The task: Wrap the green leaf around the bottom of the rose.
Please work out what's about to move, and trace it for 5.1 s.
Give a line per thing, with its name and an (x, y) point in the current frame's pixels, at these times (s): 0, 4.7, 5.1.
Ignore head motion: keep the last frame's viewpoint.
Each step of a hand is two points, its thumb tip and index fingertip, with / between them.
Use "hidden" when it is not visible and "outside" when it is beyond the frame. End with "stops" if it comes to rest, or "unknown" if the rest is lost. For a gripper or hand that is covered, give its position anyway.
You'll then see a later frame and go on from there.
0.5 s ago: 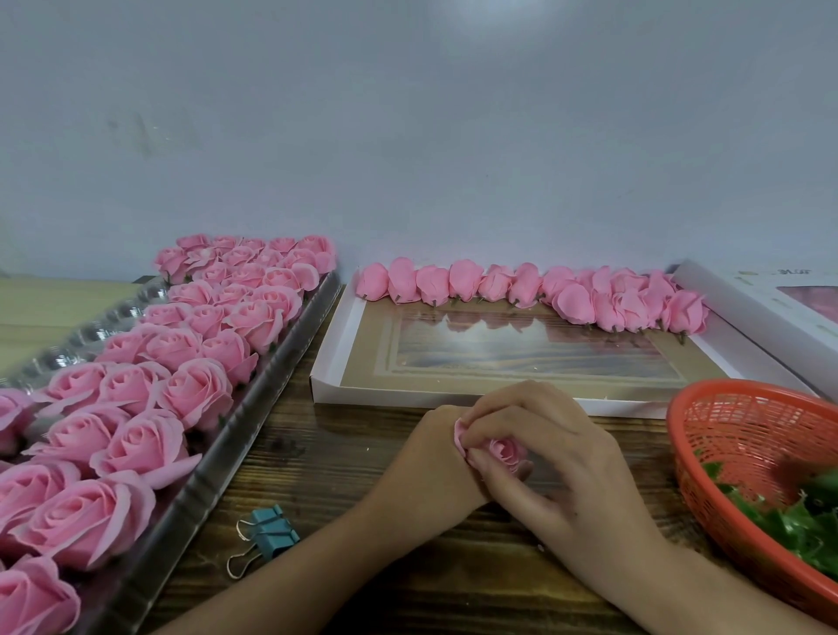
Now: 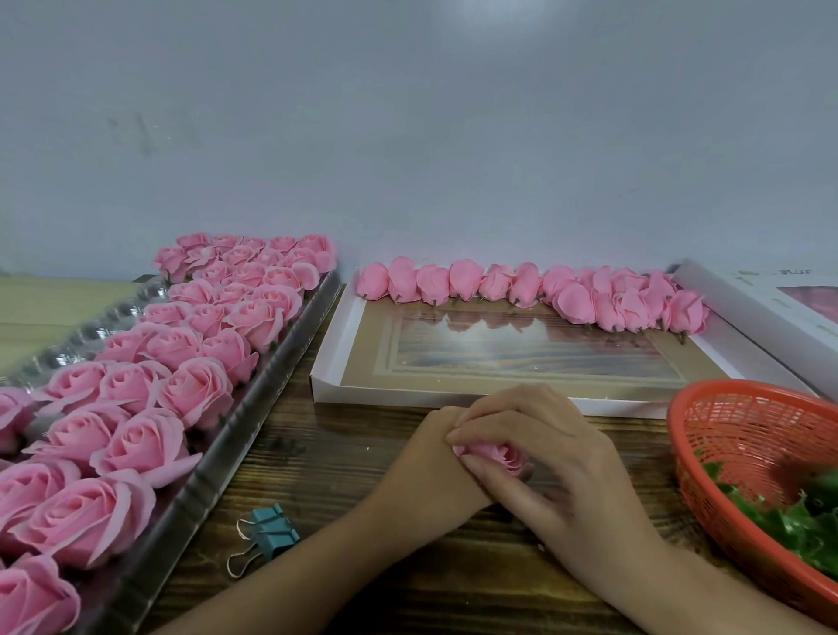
pink rose: (495, 454) (470, 421) (471, 420)
left hand: (492, 458)/(502, 426) (484, 443)/(489, 413) (485, 443)/(488, 418)
right hand: (461, 450)/(447, 440) (473, 432)/(470, 431) (481, 434)/(465, 436)

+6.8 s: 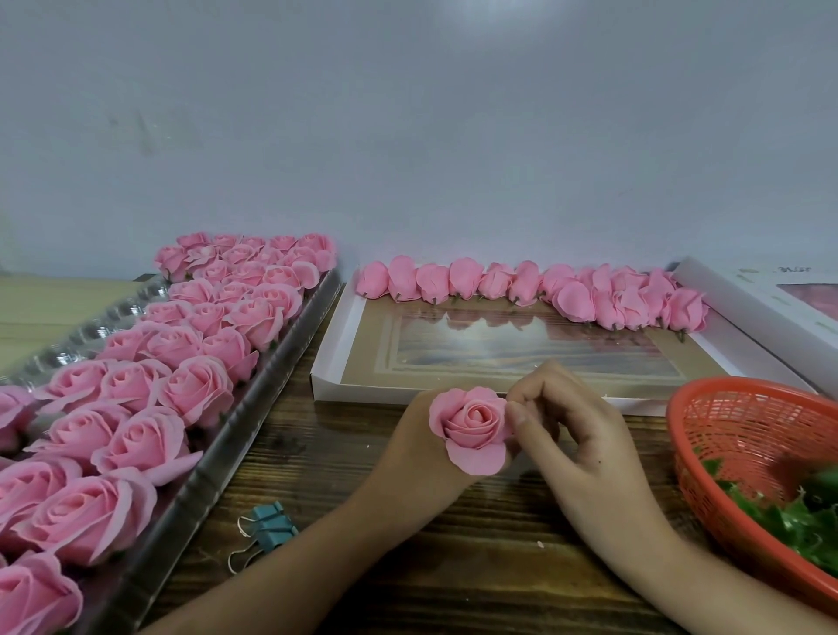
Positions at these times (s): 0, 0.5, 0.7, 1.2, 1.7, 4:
left hand: (525, 458)/(533, 445) (499, 446)/(481, 395) (533, 456)/(534, 452) (527, 446)/(542, 443) (514, 442)/(507, 432) (496, 445)/(472, 395)
right hand: (509, 406)/(510, 430) (507, 409)/(508, 431) (502, 404)/(508, 431) (496, 398)/(515, 431) (500, 412)/(507, 439) (480, 428)/(481, 415)

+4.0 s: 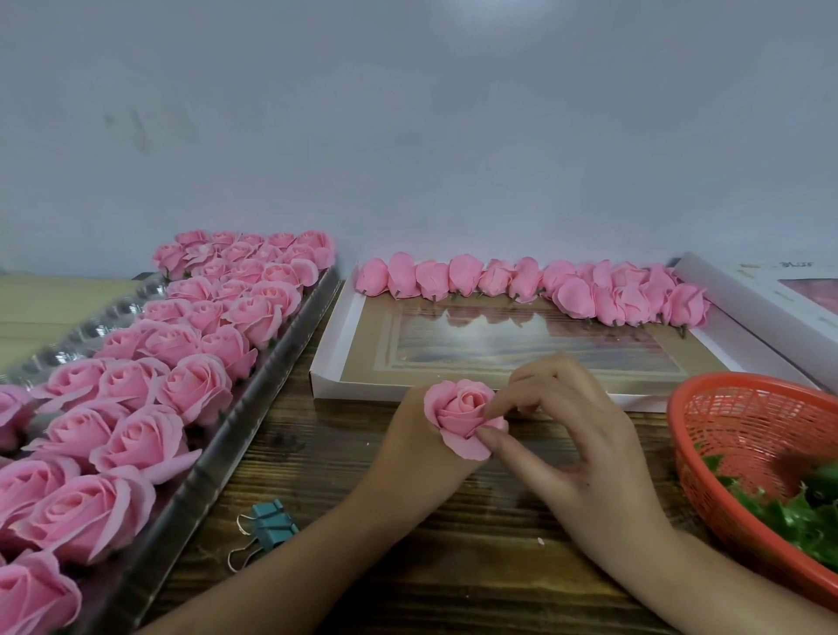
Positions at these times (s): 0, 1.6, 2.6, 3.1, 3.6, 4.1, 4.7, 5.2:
pink rose: (462, 415) (466, 417) (468, 424) (451, 400) (437, 392) (449, 406) (466, 420) (472, 424)
left hand: (496, 442)/(472, 391) (476, 431)/(472, 406) (477, 442)/(491, 434) (481, 406)/(480, 437) (471, 403)/(482, 430) (473, 417)/(473, 416) (477, 439)/(476, 404) (478, 437)/(501, 417)
right hand: (480, 424)/(480, 412) (473, 426)/(470, 414) (490, 418)/(475, 437) (482, 441)/(445, 421) (472, 455)/(417, 411) (504, 417)/(475, 423) (493, 422)/(500, 436) (493, 414)/(495, 439)

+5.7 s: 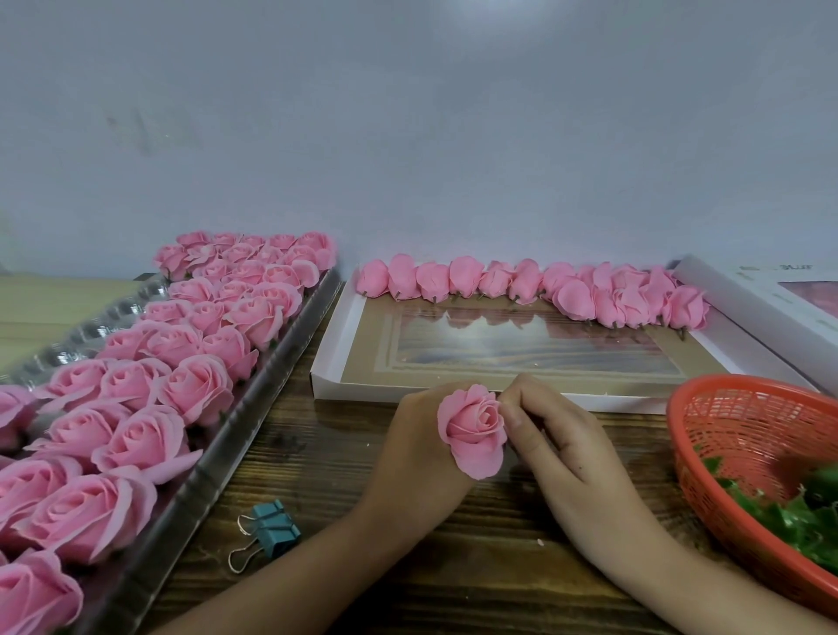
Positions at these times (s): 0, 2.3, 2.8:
left hand: (480, 435)/(504, 424) (503, 407)/(489, 424) (507, 433)/(518, 461)
right hand: (491, 401)/(506, 442) (477, 424)/(478, 420) (473, 434)/(481, 432)

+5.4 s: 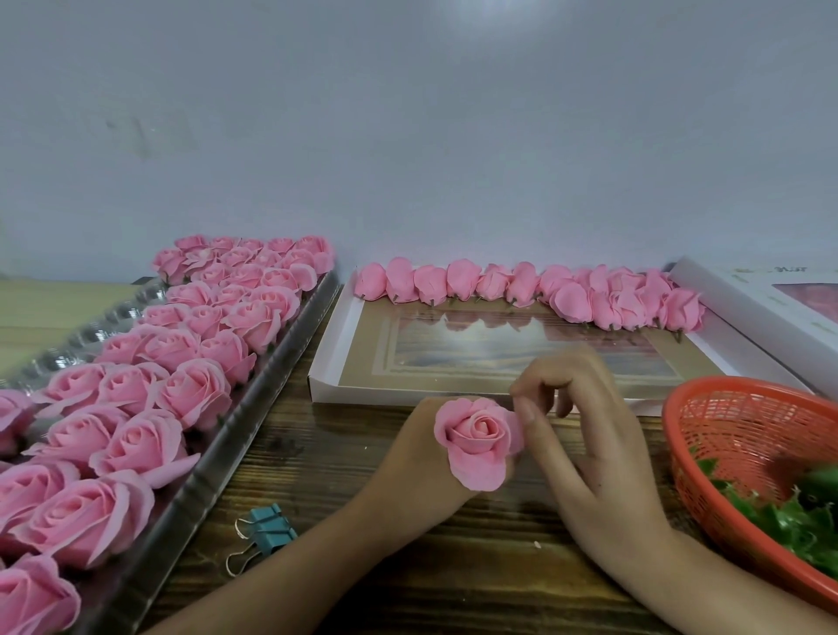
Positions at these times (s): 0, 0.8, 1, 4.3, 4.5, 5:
pink rose: (478, 439) (475, 434) (474, 434) (467, 427) (464, 425) (476, 442)
left hand: (484, 461)/(470, 394) (472, 452)/(484, 429) (468, 440)/(470, 418) (474, 444)/(472, 401) (475, 452)/(461, 395) (487, 459)/(469, 392)
right hand: (517, 393)/(508, 396) (480, 423)/(492, 424) (481, 425)/(491, 426) (451, 453)/(457, 394) (503, 401)/(490, 383) (503, 395)/(505, 433)

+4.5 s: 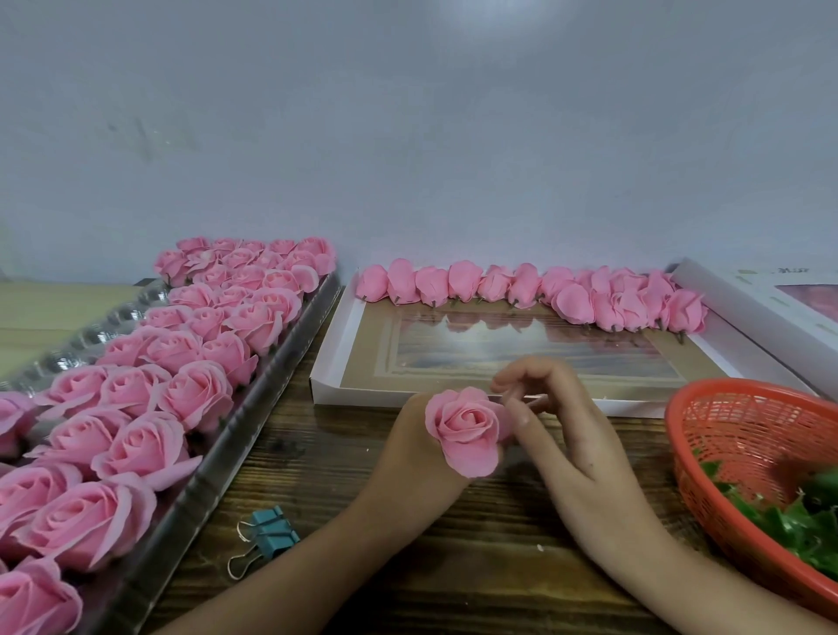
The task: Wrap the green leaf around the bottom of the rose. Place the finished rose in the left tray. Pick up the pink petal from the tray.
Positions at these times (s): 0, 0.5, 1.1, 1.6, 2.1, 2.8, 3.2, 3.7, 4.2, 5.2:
pink rose: (466, 428) (479, 445) (458, 412) (100, 170) (161, 262) (187, 268) (192, 270) stops
closed pink rosebud: (372, 284) (372, 284) (372, 284) (372, 284) (372, 284) (372, 284) (372, 284) (372, 284) (372, 284) (400, 268)
left hand: (477, 454)/(463, 398) (489, 461)/(471, 394) (470, 427)/(476, 403) (156, 205)/(167, 204) (189, 285)/(163, 272) (169, 281)/(182, 272) (184, 285)/(173, 295) (186, 292)/(181, 284) (330, 233)/(354, 226) (393, 267)/(395, 251)
right hand: (506, 404)/(492, 386) (505, 398)/(508, 436) (507, 386)/(500, 420) (504, 410)/(492, 415) (503, 422)/(490, 420) (500, 426)/(487, 430) stops

